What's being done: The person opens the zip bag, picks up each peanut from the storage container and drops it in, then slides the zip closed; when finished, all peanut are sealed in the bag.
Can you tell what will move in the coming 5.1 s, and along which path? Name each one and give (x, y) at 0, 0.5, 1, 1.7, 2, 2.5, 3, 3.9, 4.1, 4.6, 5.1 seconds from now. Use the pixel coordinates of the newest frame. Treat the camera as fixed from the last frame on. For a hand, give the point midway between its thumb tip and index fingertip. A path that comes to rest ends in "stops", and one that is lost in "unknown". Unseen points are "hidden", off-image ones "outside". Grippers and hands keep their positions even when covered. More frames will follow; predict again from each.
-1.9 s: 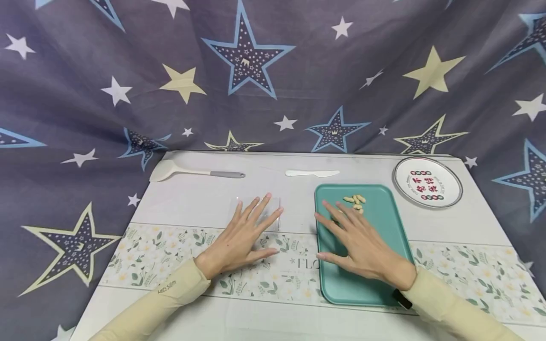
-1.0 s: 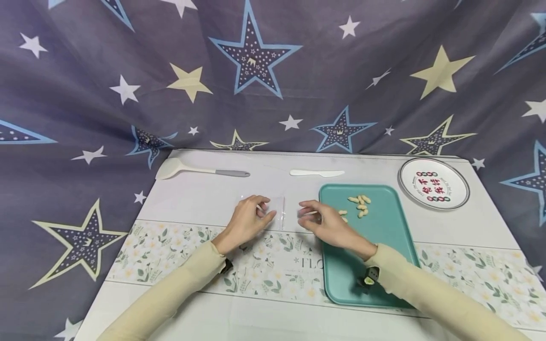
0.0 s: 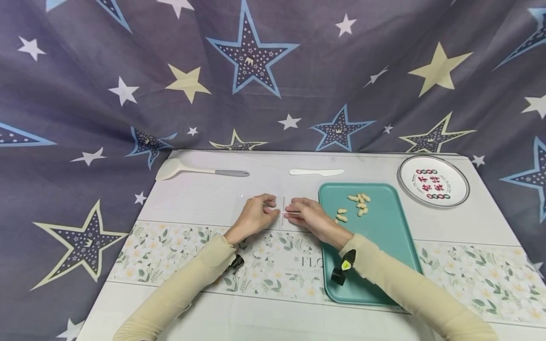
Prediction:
right hand: (286, 202) (284, 201) (280, 202) (277, 204) (275, 204) (277, 206) stops

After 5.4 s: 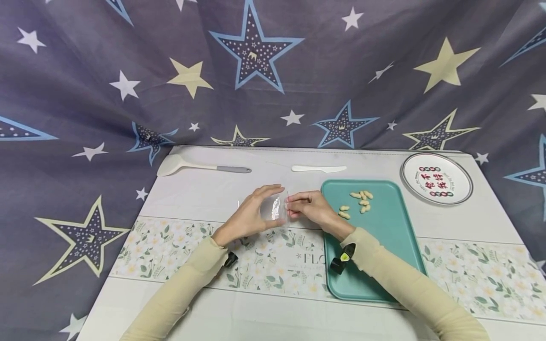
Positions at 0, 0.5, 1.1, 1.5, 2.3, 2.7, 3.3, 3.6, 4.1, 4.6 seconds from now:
right hand: (281, 203) (281, 203) (283, 200) (276, 205) (279, 202) (279, 200) (297, 199) (312, 201) (330, 206) (337, 211)

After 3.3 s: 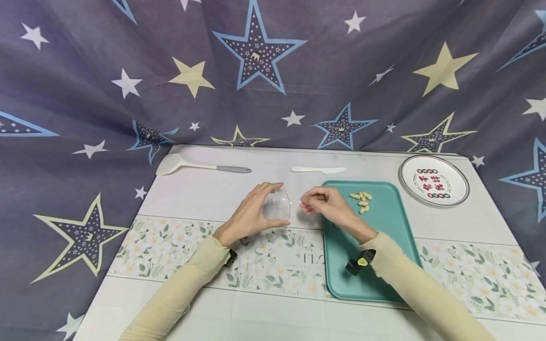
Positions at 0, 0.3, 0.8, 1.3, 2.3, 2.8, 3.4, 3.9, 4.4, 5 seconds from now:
peanut in shell: (344, 215) (344, 215) (344, 215) (344, 215) (344, 216) (338, 210) (317, 203) (296, 201) (287, 201) hidden
right hand: (297, 199) (312, 201) (330, 207) (336, 212) (339, 216) (333, 210) (312, 203) (290, 201) (282, 202) (291, 200)

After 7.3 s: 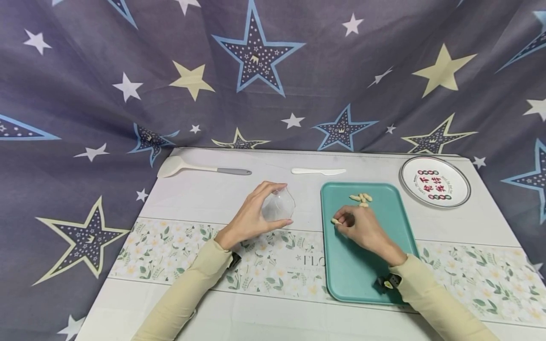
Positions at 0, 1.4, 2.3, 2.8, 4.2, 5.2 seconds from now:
peanut in shell: (336, 221) (311, 209) (292, 209) hidden hidden hidden
right hand: (330, 222) (305, 210) (284, 209) (293, 207) (330, 208) (333, 211)

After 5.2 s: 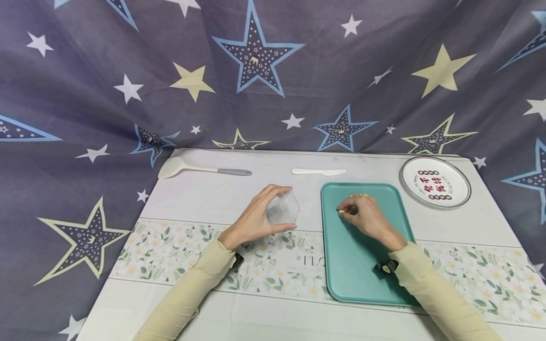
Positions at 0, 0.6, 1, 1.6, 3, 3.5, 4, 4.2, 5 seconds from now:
peanut in shell: (343, 211) (337, 209) (327, 204) (305, 202) hidden hidden hidden hidden hidden
right hand: (333, 211) (329, 209) (318, 205) (298, 202) (297, 205) (319, 211) (339, 214) (346, 213) (358, 213)

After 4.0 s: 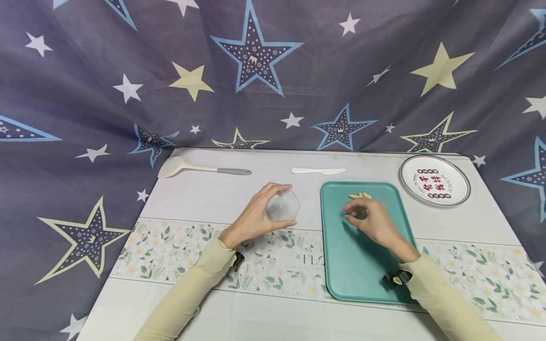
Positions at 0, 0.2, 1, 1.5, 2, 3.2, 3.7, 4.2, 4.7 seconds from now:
peanut in shell: hidden hidden (363, 211) (361, 212) (357, 213) (307, 206) (290, 205) hidden hidden
right hand: (339, 213) (346, 212) (358, 212) (356, 212) (351, 213) (300, 208) (284, 206) (282, 209) (291, 208)

